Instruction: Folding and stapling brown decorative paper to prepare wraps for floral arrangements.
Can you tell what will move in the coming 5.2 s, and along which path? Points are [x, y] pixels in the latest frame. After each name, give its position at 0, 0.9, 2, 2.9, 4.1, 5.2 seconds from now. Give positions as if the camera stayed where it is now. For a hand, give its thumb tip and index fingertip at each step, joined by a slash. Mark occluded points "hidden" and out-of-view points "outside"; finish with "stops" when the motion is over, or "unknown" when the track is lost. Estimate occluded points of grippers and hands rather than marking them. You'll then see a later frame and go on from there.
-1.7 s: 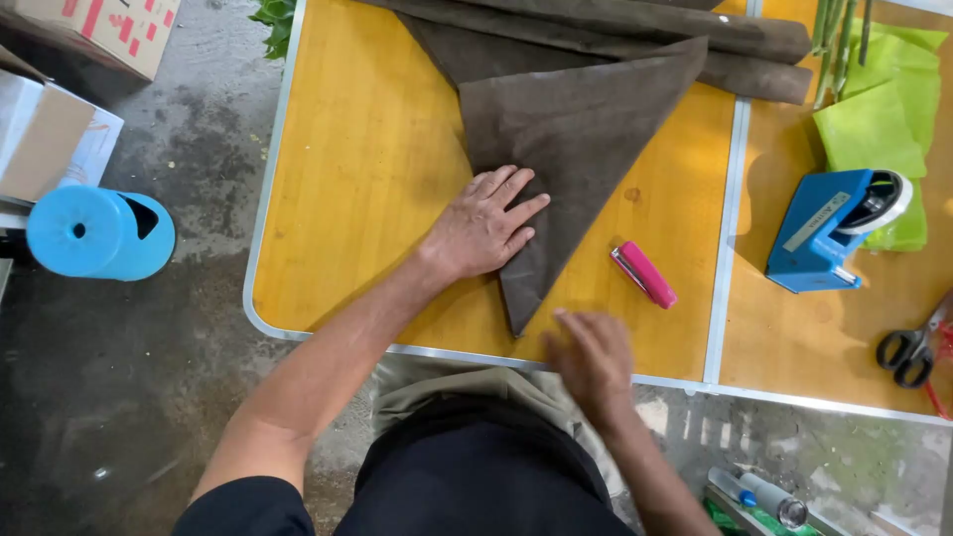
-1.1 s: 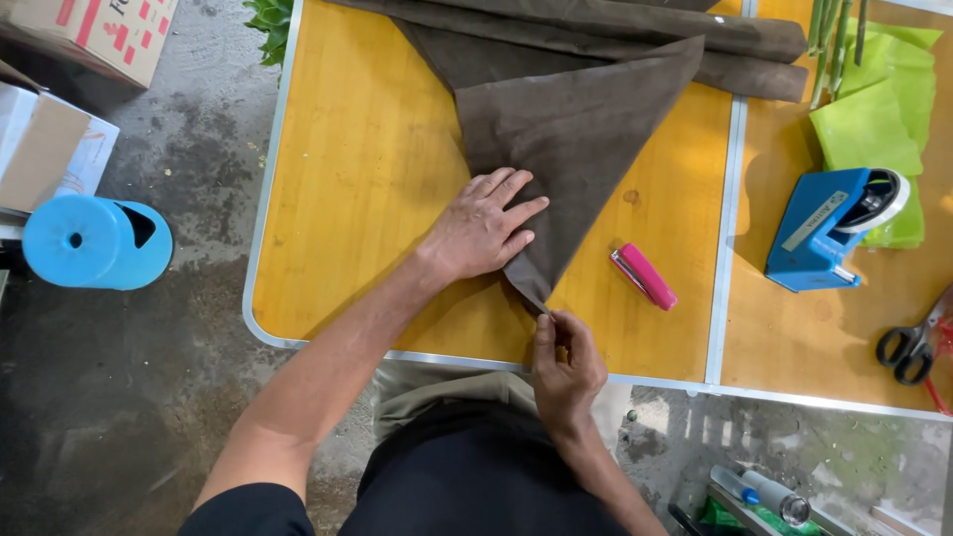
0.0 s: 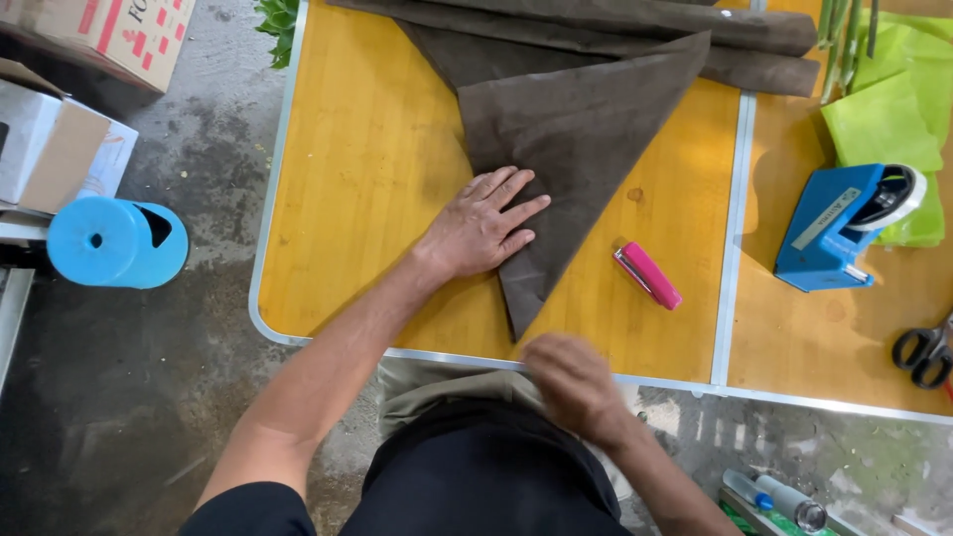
folded brown paper triangle: [573, 153] [571, 150] [572, 144] [558, 171] [553, 177] [578, 205]
pink stapler: [649, 275] [534, 291] [519, 308] [560, 240] [594, 181] [616, 173]
left hand: [533, 236]/[546, 202] [530, 228]/[545, 203] [534, 235]/[549, 209] [548, 301]/[526, 236] [541, 308]/[509, 231] [537, 328]/[543, 250]
right hand: [529, 375]/[514, 367] [542, 296]/[527, 279] [530, 311]/[518, 298] [560, 253]/[566, 227] [598, 196]/[600, 173] [611, 189]/[623, 160]

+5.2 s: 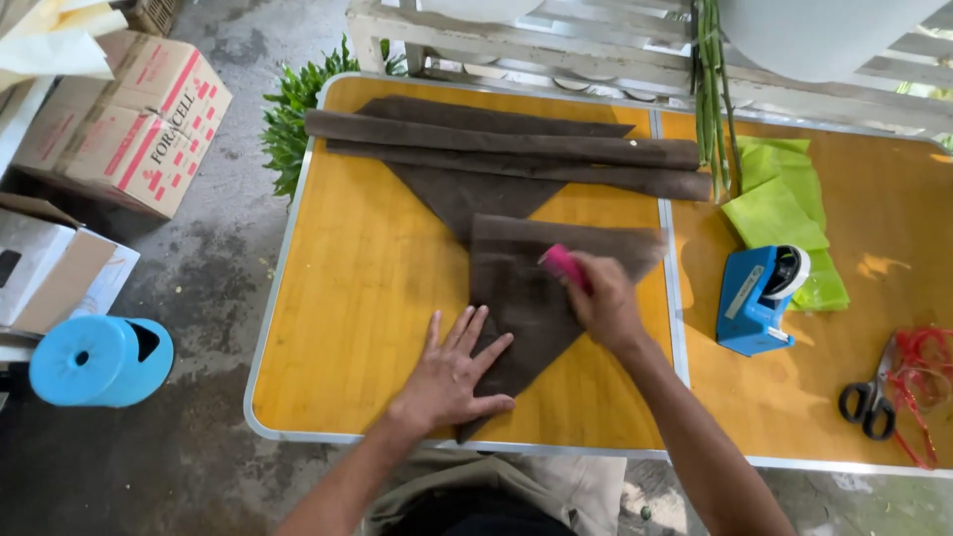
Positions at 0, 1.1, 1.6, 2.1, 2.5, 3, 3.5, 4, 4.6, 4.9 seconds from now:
folded brown paper triangle: [536, 295] [557, 314] [559, 316] [566, 333] [508, 332] [468, 381] [473, 387] [476, 389] [490, 390] [493, 390]
pink stapler: [564, 266] [589, 227] [581, 284] [596, 311] [516, 368] [617, 331] [596, 303] stops
left hand: [511, 408]/[511, 335] [518, 398]/[499, 338] [493, 361]/[455, 308] [471, 285]/[412, 272] [498, 231]/[496, 230] [549, 312]/[547, 301] [564, 301]/[564, 282] [558, 296]/[565, 264] [636, 246]/[613, 229] [633, 252]/[610, 220]
right hand: [563, 280]/[568, 256] [585, 239]/[597, 219] [574, 294]/[590, 275] [581, 317]/[602, 309] [509, 384]/[514, 369] [604, 338]/[624, 317] [592, 313]/[603, 294] [586, 311]/[595, 291] [597, 303]/[605, 287] [598, 307]/[601, 301]

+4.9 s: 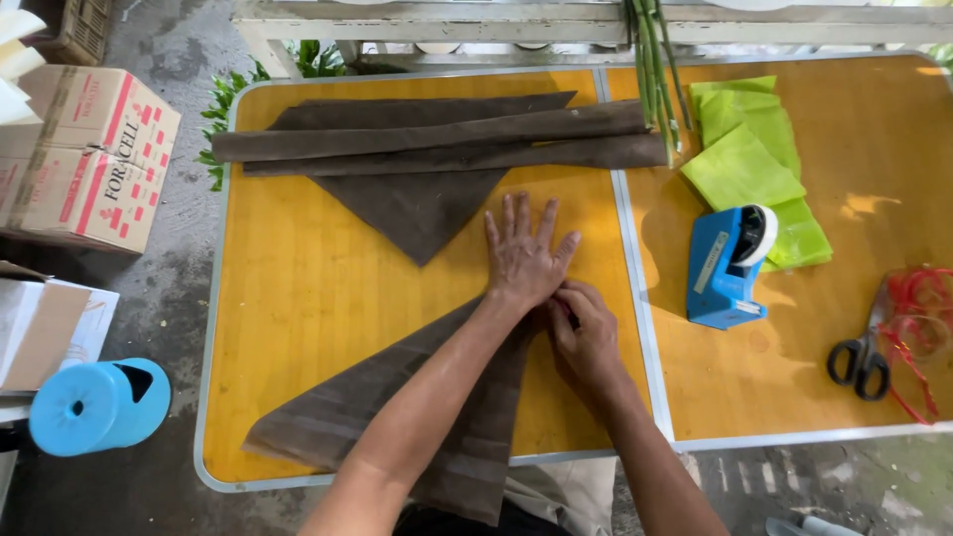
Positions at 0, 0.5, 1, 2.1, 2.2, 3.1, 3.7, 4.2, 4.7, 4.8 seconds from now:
folded brown paper triangle: [447, 405] [438, 409] [432, 411] [428, 313] [427, 315] [414, 316] [415, 306] [433, 306] [420, 319] [421, 318]
pink stapler: [540, 294] [541, 293] [530, 307] [500, 347] [499, 350] [518, 354] [509, 357] [625, 290] [619, 295] [619, 295]
left hand: [578, 237]/[554, 202] [554, 212]/[535, 181] [480, 355]/[455, 317] [473, 328]/[480, 303] [474, 332]/[482, 307] [535, 311]/[521, 269] [528, 303]/[505, 249] [407, 315]/[373, 270] [423, 268]/[406, 250] [405, 217]/[393, 187]
right hand: [548, 302]/[550, 295] [542, 302]/[547, 285] [538, 318]/[538, 298] [512, 358]/[504, 336] [513, 358]/[504, 340] [503, 369]/[506, 355] [502, 369]/[505, 357] [641, 300]/[640, 295] [451, 426]/[448, 383] [454, 423]/[456, 383]

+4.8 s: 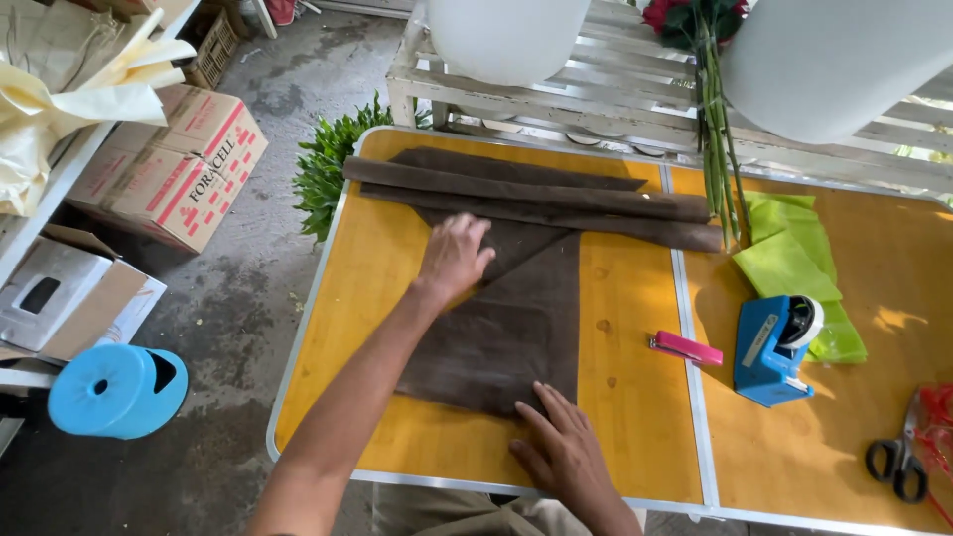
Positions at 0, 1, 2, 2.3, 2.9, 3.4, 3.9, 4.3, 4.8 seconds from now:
folded brown paper triangle: [503, 337] [520, 325] [386, 242] [412, 240] [489, 184] [537, 200] stops
long brown paper sheet: [526, 191] [446, 141] [562, 345] [561, 406] [529, 396] [496, 348] [462, 336] [225, 333] [227, 424]
long brown paper sheet: [539, 216] [492, 121] [606, 247] [597, 285] [578, 360] [545, 338] [575, 355] [580, 225] [556, 199]
left hand: [493, 252]/[488, 225] [456, 157]/[456, 143] [550, 361]/[567, 305] [555, 423]/[585, 366] [537, 419]/[540, 367] [501, 361]/[494, 344] [450, 344]/[446, 342] [235, 367]/[251, 348] [255, 441]/[256, 415]
right hand: [513, 443]/[521, 405] [567, 351]/[593, 318] [469, 305]/[478, 290] [473, 298]/[474, 292] [576, 214]/[577, 215] [582, 267]/[601, 248] [586, 348]/[570, 349] [608, 220]/[581, 225] [586, 236]/[598, 232]

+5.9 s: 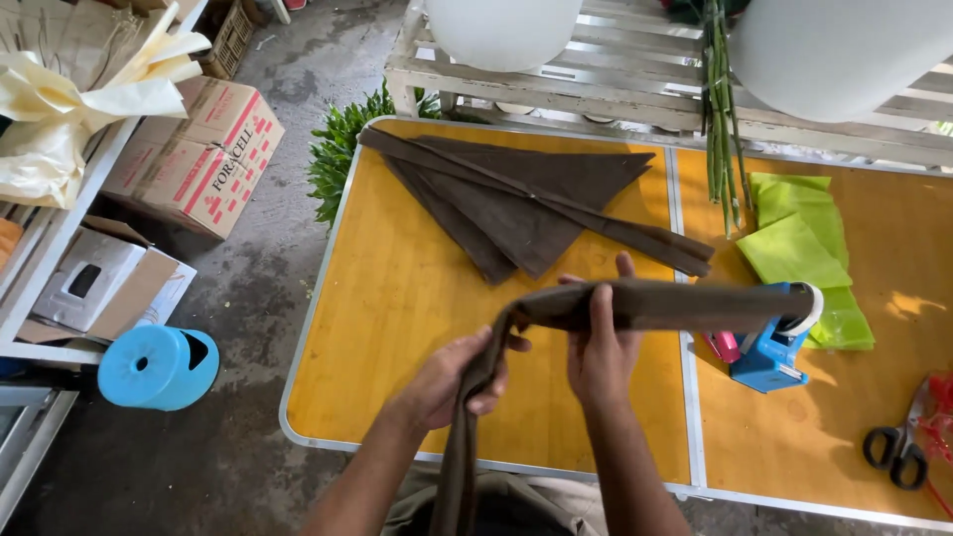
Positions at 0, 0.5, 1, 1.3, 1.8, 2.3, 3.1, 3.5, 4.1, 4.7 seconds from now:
long brown paper sheet: [514, 316] [554, 262] [570, 257] [563, 266] [559, 277] [550, 284] [544, 290] [547, 285] [532, 339] [520, 318]
left hand: [489, 326]/[511, 360] [530, 248]/[527, 210] [534, 232]/[542, 235] [576, 266]/[522, 217] [547, 271]/[533, 226] [556, 280]/[543, 259] [542, 272]/[543, 282] [414, 238]/[422, 239] [460, 316]/[425, 269] [460, 283]/[446, 259]
right hand: [605, 289]/[625, 255] [590, 234]/[586, 230] [624, 223]/[612, 233] [595, 230]/[606, 252] [558, 272]/[577, 252] [562, 277]/[571, 270] [562, 291]/[561, 295] [688, 264]/[690, 264] [597, 327]/[658, 276] [591, 325]/[587, 293]

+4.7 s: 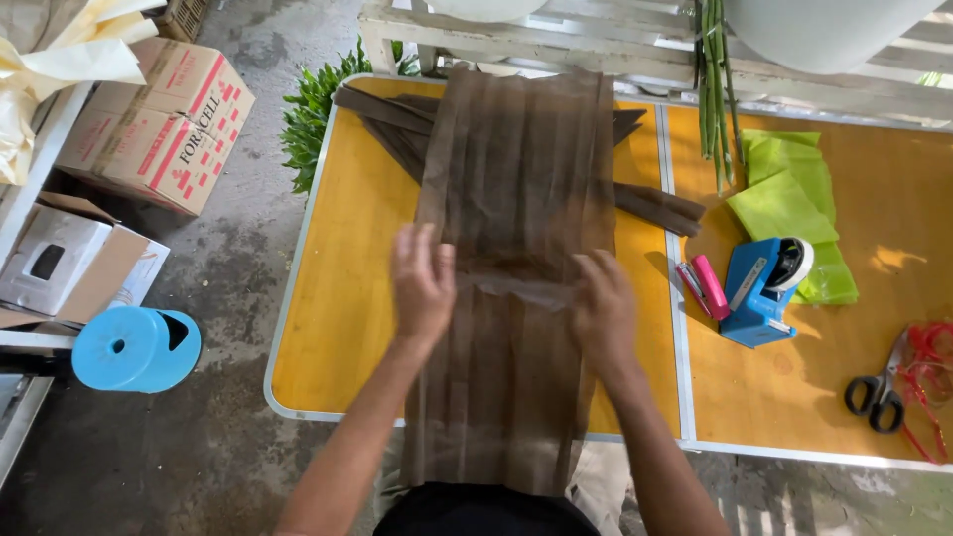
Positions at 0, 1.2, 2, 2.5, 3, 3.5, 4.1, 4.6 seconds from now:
long brown paper sheet: [509, 283] [514, 279] [554, 341] [547, 375] [538, 361] [557, 226] outside [532, 260]
left hand: [446, 249]/[430, 224] [411, 352]/[425, 317] [445, 439]/[472, 405] [436, 382]/[441, 394] [386, 392]/[445, 402] [356, 178]/[374, 173] outside/[286, 0] [412, 336]/[400, 318]
right hand: [582, 288]/[577, 256] [602, 358]/[588, 327] [674, 444]/[658, 406] [683, 326]/[664, 335] [622, 461]/[614, 455] [785, 240]/[864, 148] outside [627, 385]/[629, 377]

